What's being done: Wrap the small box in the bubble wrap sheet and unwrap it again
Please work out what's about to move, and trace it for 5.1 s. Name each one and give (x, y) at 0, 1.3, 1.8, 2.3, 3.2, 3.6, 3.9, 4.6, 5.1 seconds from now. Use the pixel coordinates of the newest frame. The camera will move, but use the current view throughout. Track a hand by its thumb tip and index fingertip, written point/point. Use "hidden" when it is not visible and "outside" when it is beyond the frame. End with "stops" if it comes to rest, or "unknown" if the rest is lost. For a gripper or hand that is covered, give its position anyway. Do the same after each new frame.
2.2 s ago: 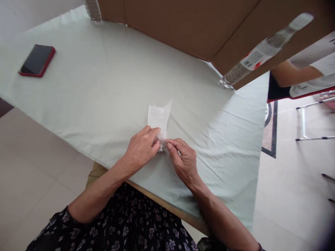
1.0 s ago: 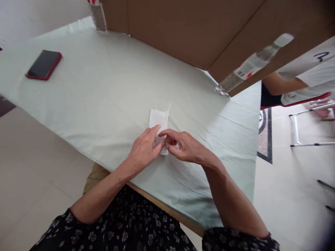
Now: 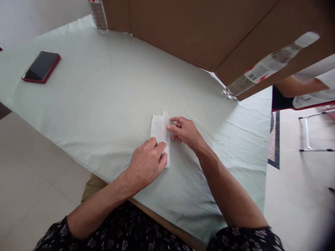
bubble wrap sheet: (160, 137) (163, 144) (161, 161) (159, 157) (160, 137) (159, 140) stops
left hand: (161, 153)/(163, 150) (160, 151)/(155, 137) (158, 154)/(157, 152) (150, 157)/(159, 150) (158, 145)/(152, 122) (156, 146)/(155, 132) (157, 148)/(157, 129) (159, 148)/(157, 123) (158, 149)/(155, 121)
right hand: (166, 126)/(169, 121) (167, 141)/(166, 141) (168, 164)/(161, 164) (167, 164)/(158, 161) (170, 138)/(172, 128) (162, 143)/(159, 137) (162, 145)/(154, 141) (164, 137)/(163, 123) (160, 139)/(160, 128)

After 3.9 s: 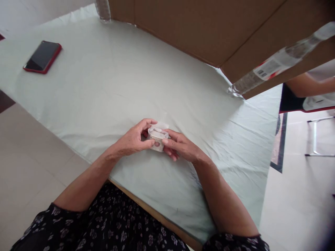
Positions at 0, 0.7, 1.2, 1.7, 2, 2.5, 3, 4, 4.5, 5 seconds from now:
bubble wrap sheet: (158, 136) (158, 135) (157, 137) (158, 137) (159, 136) (155, 138) (153, 137) (156, 136) (159, 126) (160, 128)
small cream box with red print: (157, 142) (157, 141) (157, 142) (158, 143) (158, 143) (156, 140) (153, 138) (157, 136) (160, 126) (160, 128)
left hand: (156, 143)/(157, 124) (158, 143)/(157, 118) (157, 144)/(155, 116) (157, 146)/(158, 115) (158, 145)/(157, 115) (158, 135)/(156, 114) (157, 132)/(158, 118) (156, 130)/(156, 117) (151, 127)/(148, 112) (155, 135)/(153, 110)
right hand: (161, 140)/(154, 136) (163, 132)/(164, 119) (159, 135)/(161, 123) (166, 123)/(163, 125) (162, 119)/(163, 125) (160, 131)/(157, 135) (159, 141)/(157, 135) (154, 144)/(159, 120) (158, 138)/(165, 113) (158, 137)/(163, 113)

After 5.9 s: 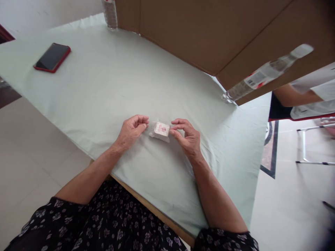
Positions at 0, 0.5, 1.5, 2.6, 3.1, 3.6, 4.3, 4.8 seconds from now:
left hand: (147, 125)/(149, 120) (150, 128)/(152, 123) (153, 133)/(157, 129) (161, 136)/(155, 116) (160, 143)/(161, 117) (159, 139)/(158, 113) (158, 127)/(160, 123) (155, 127)/(155, 118)
right hand: (171, 129)/(171, 131) (164, 132)/(163, 129) (168, 125)/(166, 128) (168, 127)/(165, 129) (173, 122)/(170, 123) (173, 95)/(171, 98) (180, 89)/(177, 90) (174, 119)/(174, 123)

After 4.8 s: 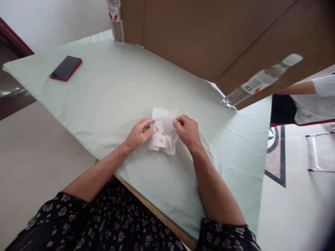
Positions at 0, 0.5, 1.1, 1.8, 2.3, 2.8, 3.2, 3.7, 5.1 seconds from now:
bubble wrap sheet: (163, 130) (165, 129) (167, 123) (162, 126) (162, 123) (157, 134) stops
small cream box with red print: (159, 142) (159, 142) (159, 142) (159, 142) (159, 142) (159, 142) (160, 131) (199, 137) (192, 133)
left hand: (156, 129)/(156, 121) (151, 130)/(151, 131) (145, 123)/(148, 117) (150, 111)/(148, 117) (149, 121)/(150, 113) (142, 143)/(146, 140) (150, 153)/(152, 131) (150, 149)/(151, 129) (143, 141)/(145, 129)
right hand: (174, 122)/(174, 126) (175, 118)/(176, 123) (181, 117)/(178, 116) (177, 115)/(168, 115) (178, 116)/(170, 118) (168, 151)/(164, 152) (162, 137)/(161, 124) (197, 139)/(204, 126) (185, 138)/(189, 124)

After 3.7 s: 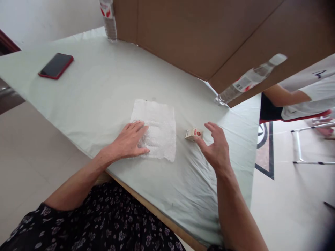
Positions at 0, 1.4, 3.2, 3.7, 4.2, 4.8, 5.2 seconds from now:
bubble wrap sheet: (154, 130) (154, 130) (154, 130) (154, 130) (155, 132) (157, 120) (157, 122)
small cream box with red print: (194, 135) (187, 130) (154, 129) (153, 130) (153, 130) (156, 129) (154, 133)
left hand: (146, 148)/(148, 127) (139, 140)/(141, 128) unknown
right hand: (192, 136)/(199, 124) (181, 136)/(184, 122) (157, 138)/(156, 119) (155, 136)/(154, 120) (155, 137)/(155, 120) (161, 130)/(163, 132) (159, 131)/(163, 134)

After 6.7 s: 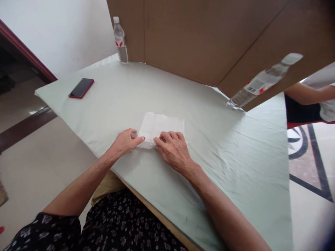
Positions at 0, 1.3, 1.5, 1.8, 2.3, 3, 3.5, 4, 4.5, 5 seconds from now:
bubble wrap sheet: (160, 130) (162, 129) (164, 129) (166, 129) (171, 134) (169, 132) (165, 129) stops
left hand: (145, 138)/(138, 134) (150, 139)/(150, 138) (153, 137)/(153, 136) (156, 138)/(158, 138) (159, 140)/(162, 140) (160, 141)/(161, 141) (160, 142)/(160, 147) (162, 142)/(165, 135) (162, 141)/(163, 140) (161, 141)/(167, 133)
right hand: (159, 144)/(156, 142) (158, 143)/(156, 143) (158, 145)/(155, 139) (163, 146)/(159, 144) (186, 143)/(188, 141) (173, 140)/(181, 124) (165, 137)/(171, 124) (169, 145)/(166, 126) (175, 135)/(175, 123) (170, 133)/(165, 123)

